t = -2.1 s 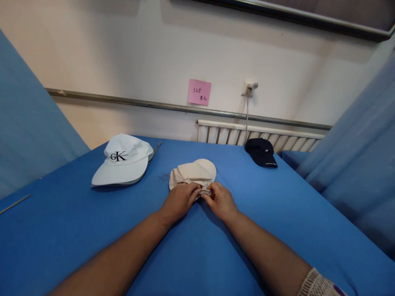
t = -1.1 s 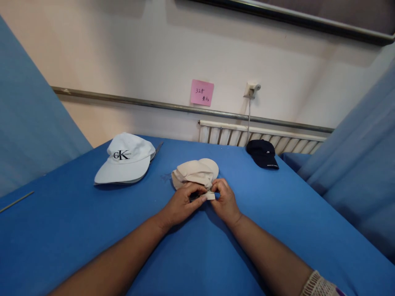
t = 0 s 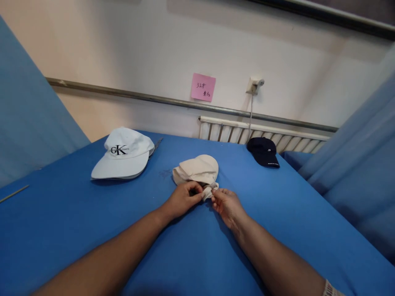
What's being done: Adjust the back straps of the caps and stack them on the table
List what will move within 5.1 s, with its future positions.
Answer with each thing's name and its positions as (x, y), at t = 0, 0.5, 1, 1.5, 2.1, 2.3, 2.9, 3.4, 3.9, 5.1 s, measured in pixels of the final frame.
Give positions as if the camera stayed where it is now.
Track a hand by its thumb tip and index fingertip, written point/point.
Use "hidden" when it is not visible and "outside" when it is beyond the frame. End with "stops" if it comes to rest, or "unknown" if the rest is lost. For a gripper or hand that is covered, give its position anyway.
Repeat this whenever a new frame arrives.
left hand: (207, 195)/(202, 197) (205, 190)/(201, 191) (201, 190)/(200, 167) (208, 201)/(213, 196) (207, 195)/(208, 197) (209, 199)/(211, 199) (205, 190)/(201, 196) (204, 189)/(199, 195) (200, 191)/(196, 195) (207, 196)/(207, 188)

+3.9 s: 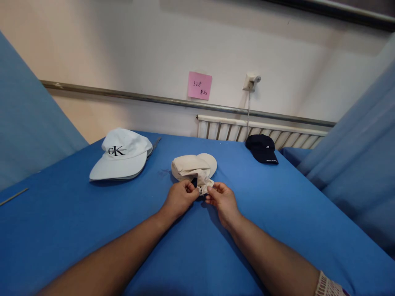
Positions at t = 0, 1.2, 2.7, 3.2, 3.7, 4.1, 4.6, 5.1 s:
left hand: (198, 190)/(194, 194) (205, 195)/(205, 187) (202, 195)/(205, 189) (203, 194)/(207, 189) (202, 195)/(206, 194) (202, 190)/(204, 187) (202, 191)/(208, 181) (201, 191)/(205, 185)

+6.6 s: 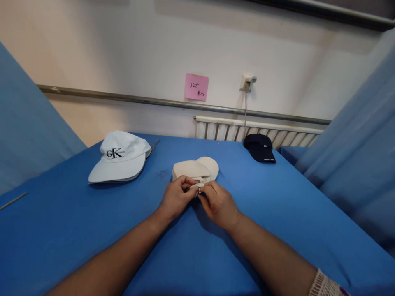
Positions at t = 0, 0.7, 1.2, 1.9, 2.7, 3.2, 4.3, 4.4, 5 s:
left hand: (200, 187)/(196, 187) (202, 191)/(202, 189) (201, 191)/(203, 189) (198, 189)/(199, 188) (197, 185)/(195, 181) (199, 185)/(196, 182) (191, 187)/(194, 181) (195, 191)/(196, 182) (192, 182)/(191, 188)
right hand: (202, 194)/(200, 194) (206, 192)/(205, 195) (205, 189)/(210, 193) (206, 194)/(211, 197) (205, 193)/(205, 189) (207, 186)/(205, 183) (208, 191)/(203, 189) (210, 188)/(204, 187) (206, 191)/(203, 188)

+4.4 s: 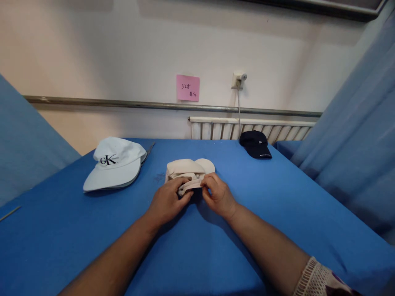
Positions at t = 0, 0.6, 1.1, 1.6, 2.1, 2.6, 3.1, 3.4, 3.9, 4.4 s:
beige baseball cap: (189, 172) (189, 172) (190, 172) (189, 173) (189, 174) (190, 173) (193, 174) (196, 176) (198, 179) (198, 186)
left hand: (191, 192)/(192, 184) (187, 184)/(187, 190) (189, 186)/(188, 191) (188, 189)/(189, 188) (188, 193)/(190, 193) (187, 190)/(190, 195) (198, 198)/(199, 199) (187, 188)/(185, 193) (190, 190)/(187, 186) (188, 183)/(186, 188)
right hand: (206, 189)/(200, 188) (202, 192)/(198, 189) (200, 193)/(199, 190) (207, 193)/(201, 187) (205, 192)/(204, 191) (204, 184)/(204, 192) (209, 187)/(211, 183) (214, 184)/(216, 182) (217, 178)/(218, 178) (209, 182)/(210, 187)

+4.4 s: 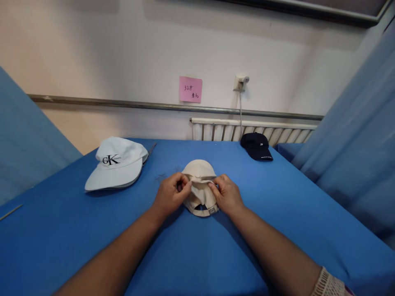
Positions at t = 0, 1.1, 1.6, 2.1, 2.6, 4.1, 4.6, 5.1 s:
beige baseball cap: (200, 187) (195, 192) (197, 190) (195, 191) (196, 193) (201, 196) (201, 195) (197, 189)
left hand: (190, 183)/(188, 189) (178, 185)/(179, 189) (184, 188)/(181, 190) (182, 183)/(178, 191) (183, 179)/(182, 180) (202, 193)/(203, 186) (194, 191)/(193, 191) (177, 185)/(176, 184)
right hand: (211, 184)/(212, 188) (211, 185)/(212, 193) (210, 187)/(210, 195) (213, 185)/(214, 178) (213, 190)/(213, 194) (206, 196)/(208, 197) (212, 193)/(211, 194) (211, 188)/(212, 190)

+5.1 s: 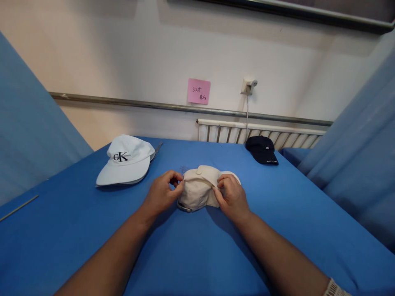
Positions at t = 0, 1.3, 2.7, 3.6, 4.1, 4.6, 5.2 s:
beige baseball cap: (204, 188) (207, 189) (202, 192) (200, 192) (199, 193) stops
left hand: (184, 183)/(184, 183) (192, 183)/(193, 181) (184, 186)/(187, 185) (179, 186)/(179, 186) (181, 186)/(179, 187) (180, 190)/(180, 191) (177, 192)/(172, 190)
right hand: (217, 188)/(219, 190) (231, 186)/(230, 184) (223, 189)/(219, 185) (227, 190)/(223, 188) (215, 198)/(215, 200) (214, 196)/(216, 195) (229, 179)/(229, 176)

